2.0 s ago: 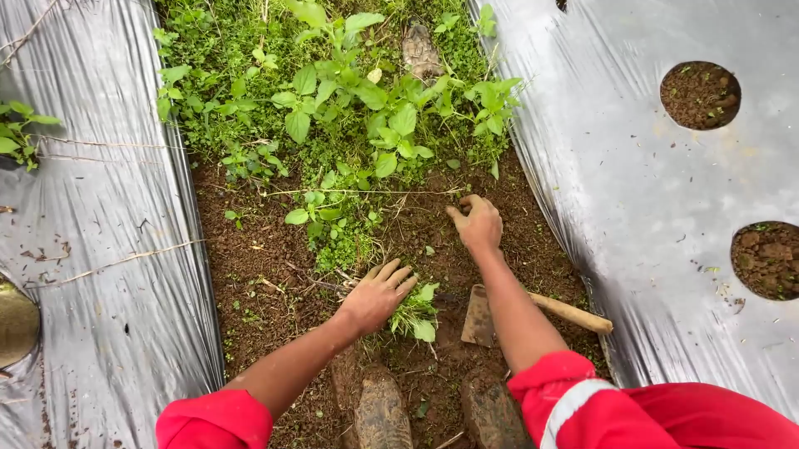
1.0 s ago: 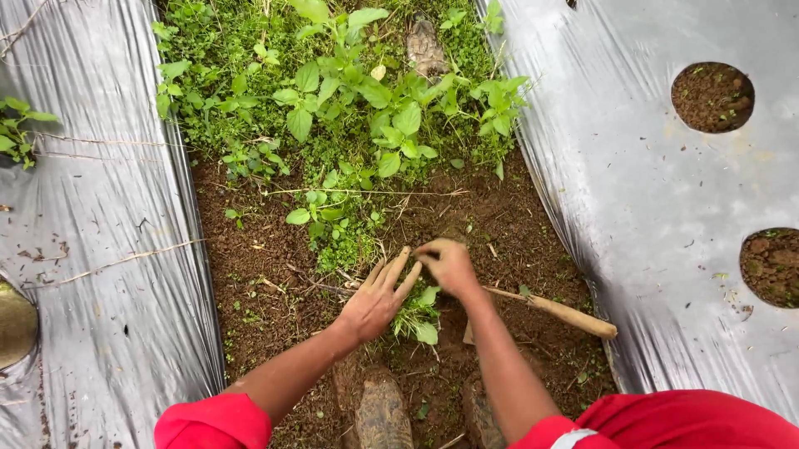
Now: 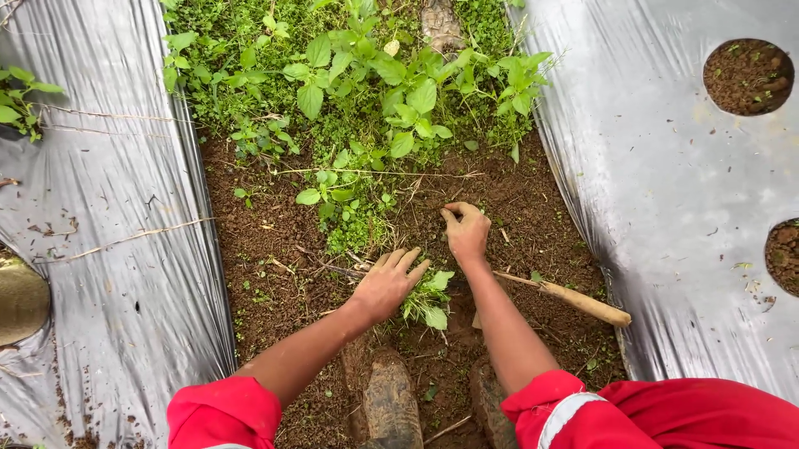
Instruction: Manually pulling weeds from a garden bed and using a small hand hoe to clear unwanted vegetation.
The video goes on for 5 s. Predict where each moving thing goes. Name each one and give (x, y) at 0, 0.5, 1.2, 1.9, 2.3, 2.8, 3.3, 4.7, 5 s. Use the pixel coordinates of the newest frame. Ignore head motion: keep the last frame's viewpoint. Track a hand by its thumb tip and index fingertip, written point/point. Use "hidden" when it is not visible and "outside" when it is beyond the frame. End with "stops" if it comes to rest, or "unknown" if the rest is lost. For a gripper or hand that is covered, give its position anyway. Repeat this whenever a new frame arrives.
bunch of leafy weeds with roots: (422, 297) (422, 298) (422, 297) (387, 306) (337, 346) (406, 309) (401, 291) stops
left hand: (388, 298)/(424, 265) (383, 291)/(429, 254) (381, 288)/(421, 265) (346, 313)/(378, 278) (292, 373)/(314, 311) (366, 316)/(395, 284) (365, 301)/(390, 265) stops
right hand: (442, 213)/(444, 210) (438, 244)/(436, 241) (464, 235)/(462, 228) (482, 226)/(488, 210) (392, 249)/(394, 230) (405, 220)/(405, 212) (389, 217)/(384, 207) (382, 203)/(390, 181) (399, 206)/(392, 194)

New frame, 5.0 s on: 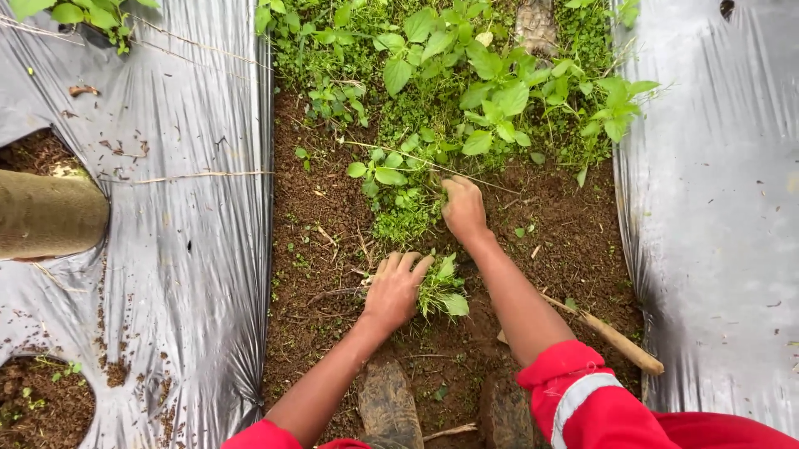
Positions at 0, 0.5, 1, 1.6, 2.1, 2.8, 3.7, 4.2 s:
bunch of leafy weeds with roots: (436, 288) (436, 289) (437, 292) (437, 291) (437, 299) (438, 294) (445, 291) (439, 320)
left hand: (399, 291)/(430, 262) (401, 297)/(430, 262) (398, 298)/(431, 264) (398, 292)/(431, 265) (403, 296)/(435, 271) (398, 292)/(435, 256) (405, 300)/(430, 261) (400, 309)/(423, 299)
right hand: (445, 200)/(441, 187) (455, 196)/(458, 176) (460, 257)/(454, 250) (466, 230)/(454, 216) (473, 206)/(476, 181) (459, 225)/(465, 212) (466, 186)/(467, 181) (441, 196)/(437, 193)

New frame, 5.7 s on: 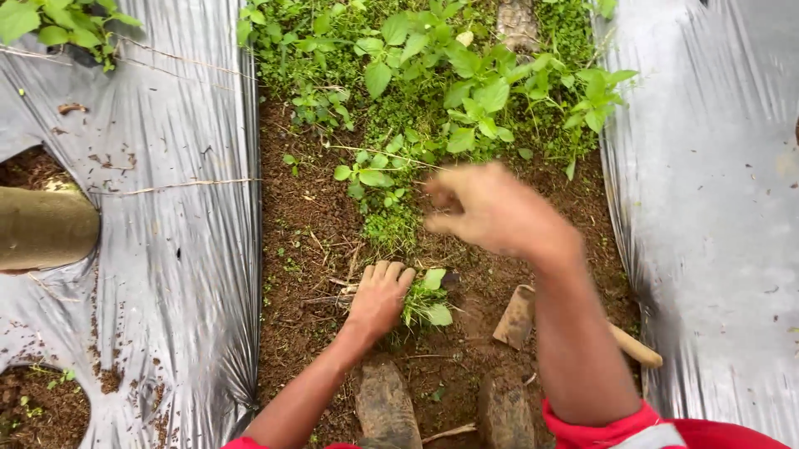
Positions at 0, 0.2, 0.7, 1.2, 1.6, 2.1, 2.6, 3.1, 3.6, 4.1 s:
clump of tiny-leaved weeds: (390, 226) (390, 226) (390, 226) (390, 226) (391, 228) (386, 222) (429, 182) (416, 218) (369, 214) (469, 179)
right hand: (423, 224)/(435, 210) (415, 229)/(415, 203) (419, 220)/(416, 218) (421, 217)/(417, 203) (420, 235)/(414, 231) (394, 207)/(388, 198) (407, 190)/(423, 169) (442, 218)/(421, 208) (375, 206)/(372, 194) (446, 182)/(455, 176)

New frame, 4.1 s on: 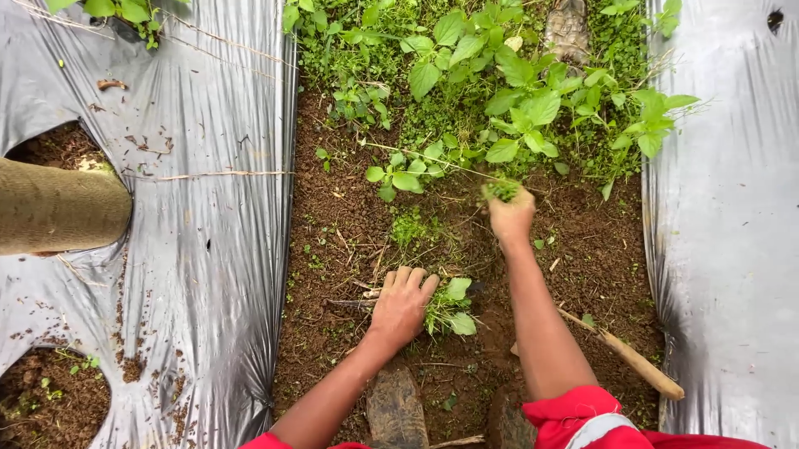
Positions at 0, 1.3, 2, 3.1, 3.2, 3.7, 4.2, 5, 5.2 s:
clump of tiny-leaved weeds: (502, 191) (438, 211) (451, 200) (424, 208) (467, 192) (382, 235) (390, 225) (442, 200) (464, 204)
left hand: (409, 302)/(430, 288) (409, 303)/(430, 287) (410, 304)/(431, 287) (408, 302)/(431, 288) (409, 302)/(431, 288) (410, 304)/(430, 291) (414, 305)/(431, 288) (406, 302)/(434, 278) (405, 304)/(437, 266)
right hand: (478, 192)/(488, 186) (452, 225)/(444, 209) (429, 203)/(436, 194) (425, 211)/(425, 204) (452, 197)/(457, 190) (414, 234)/(389, 219) (407, 240)/(396, 215) (461, 212)/(450, 193) (475, 220)/(469, 203)

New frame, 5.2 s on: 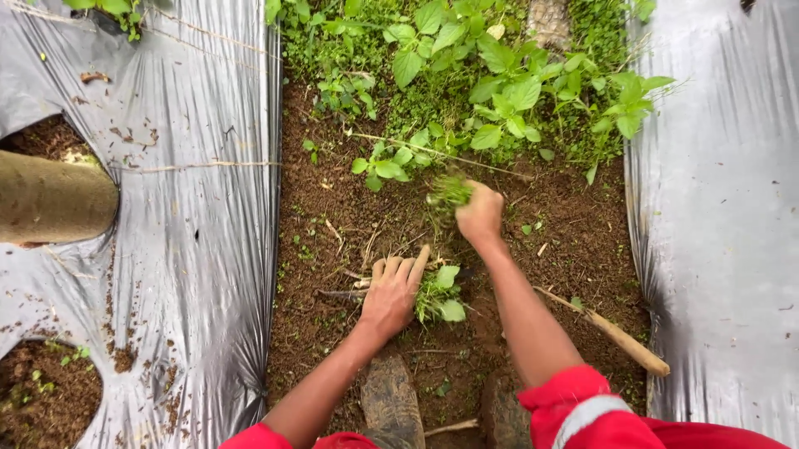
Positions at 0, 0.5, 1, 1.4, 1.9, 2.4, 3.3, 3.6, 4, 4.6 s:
bunch of leafy weeds with roots: (434, 296) (431, 291) (440, 290) (431, 284) (503, 266) (551, 233) (527, 242) (526, 240) (526, 241) (531, 234)
left hand: (393, 293)/(424, 254) (395, 294)/(438, 250) (408, 307)/(432, 271) (390, 297)/(423, 261) (470, 259)/(510, 237) (512, 213)/(560, 207) (492, 232)/(541, 220) (489, 228)/(544, 212) (496, 218)/(556, 209) (494, 229)/(535, 210)
right hand: (461, 208)/(455, 192) (453, 285)/(438, 245) (465, 220)/(482, 229) (455, 216)/(443, 218) (534, 226)/(507, 227) (592, 205)/(572, 207) (613, 203)/(600, 194) (615, 225)/(597, 221) (547, 215)/(537, 204) (582, 191)/(583, 189)

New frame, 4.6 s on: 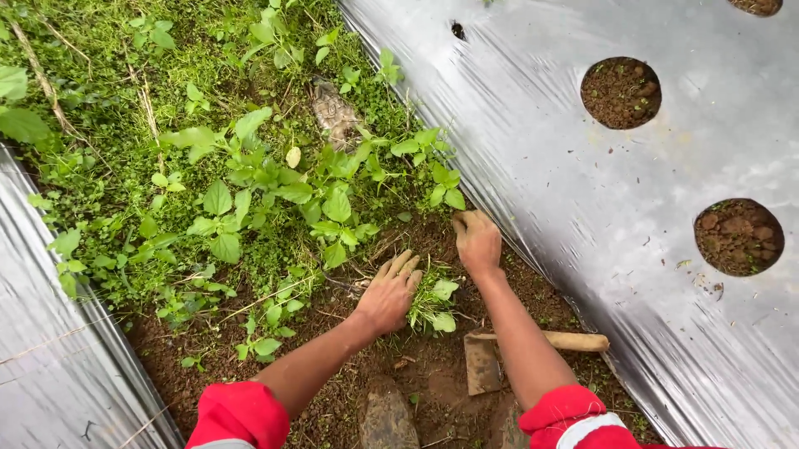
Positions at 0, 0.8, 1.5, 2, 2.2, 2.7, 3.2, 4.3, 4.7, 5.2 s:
broad-leaved weed sprig: (446, 191) (446, 191) (446, 191) (446, 191) (446, 191) (401, 216) (428, 239) (395, 236) (398, 242) (396, 234)
right hand: (453, 222)/(454, 219) (446, 250)/(446, 245) (445, 251)/(446, 245) (437, 248)/(438, 242) (434, 230)/(438, 217) (440, 247)/(438, 241) (428, 239)/(427, 235) (411, 218)/(397, 206) (446, 250)/(430, 241) (432, 231)/(428, 232)

